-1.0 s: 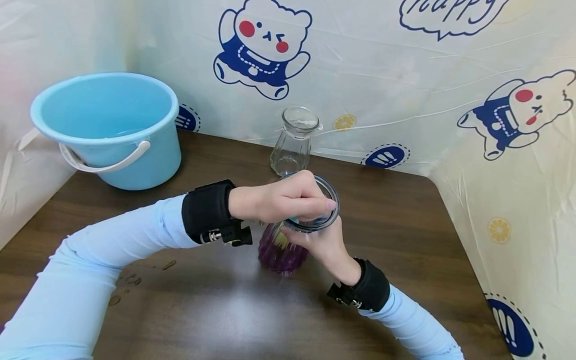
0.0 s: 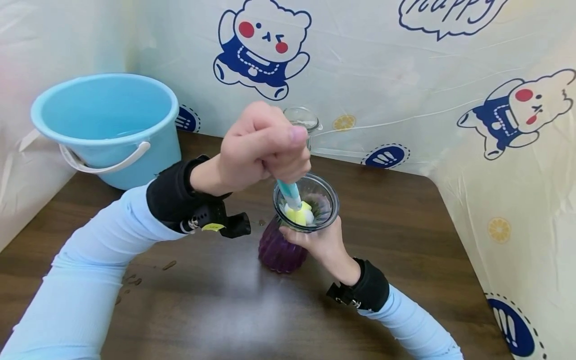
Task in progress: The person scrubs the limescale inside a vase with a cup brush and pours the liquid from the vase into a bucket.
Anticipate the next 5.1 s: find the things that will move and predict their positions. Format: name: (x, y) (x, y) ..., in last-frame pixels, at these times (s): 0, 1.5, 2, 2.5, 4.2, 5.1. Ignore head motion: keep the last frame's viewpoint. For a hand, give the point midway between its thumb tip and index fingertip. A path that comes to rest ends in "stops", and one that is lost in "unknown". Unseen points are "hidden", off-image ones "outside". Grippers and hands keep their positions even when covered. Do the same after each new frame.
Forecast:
teal cup brush with yellow-white sponge head: (289, 192) hidden (282, 159) (291, 179) (306, 176) (299, 210)

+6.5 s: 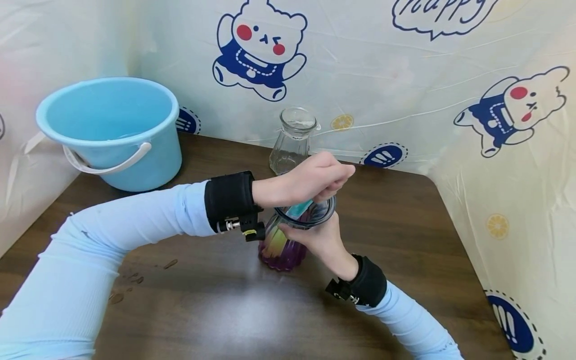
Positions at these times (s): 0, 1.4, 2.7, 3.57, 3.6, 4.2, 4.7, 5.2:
teal cup brush with yellow-white sponge head: (296, 213) (299, 212) (299, 188) (297, 213) (298, 213) (286, 180) (284, 172) (288, 196)
left hand: (330, 176) (334, 185) (305, 144) (306, 176) (307, 176) (272, 119) (267, 107) (276, 133)

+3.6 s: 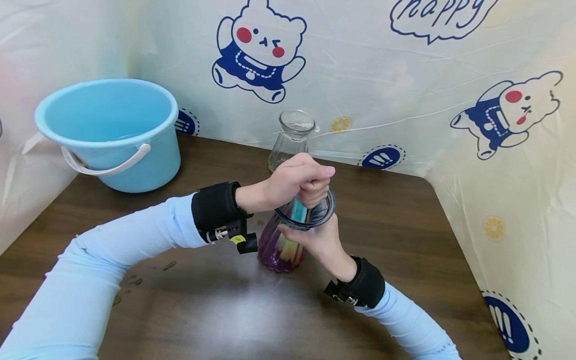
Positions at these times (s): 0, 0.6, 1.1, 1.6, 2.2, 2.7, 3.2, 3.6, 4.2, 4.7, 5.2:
teal cup brush with yellow-white sponge head: (298, 214) (286, 181) (285, 173) (288, 197) (296, 211) (297, 169) (293, 160) (296, 201) (295, 211) (303, 168) (308, 181)
left hand: (307, 177) (273, 122) (269, 110) (277, 135) (302, 160) (298, 96) (293, 80) (313, 135) (315, 156) (319, 102) (343, 129)

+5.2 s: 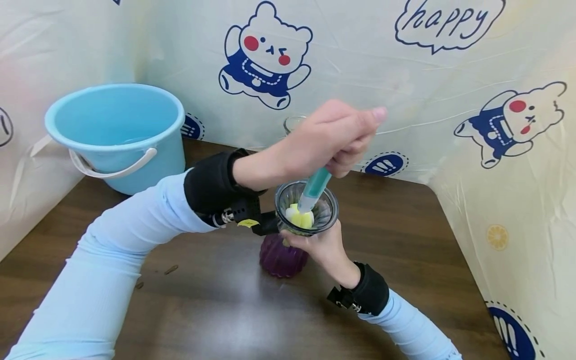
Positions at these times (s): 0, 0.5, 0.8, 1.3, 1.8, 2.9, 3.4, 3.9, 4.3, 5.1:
teal cup brush with yellow-white sponge head: (315, 187) (301, 214) (297, 220) (306, 211) hidden (283, 243) (305, 219) (291, 189) (293, 209) (301, 217)
left hand: (351, 136) (340, 178) (334, 188) (350, 175) (351, 203) (319, 218) (318, 202) (282, 136) (287, 154) (318, 174)

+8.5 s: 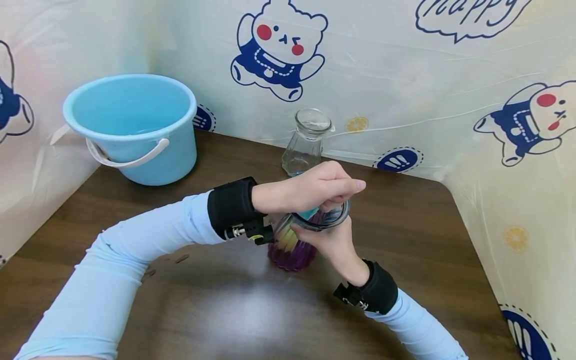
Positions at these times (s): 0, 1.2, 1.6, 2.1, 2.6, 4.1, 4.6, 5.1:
teal cup brush with yellow-white sponge head: (306, 215) hidden (310, 219) (304, 214) (303, 212) (304, 168) (305, 165) (307, 162)

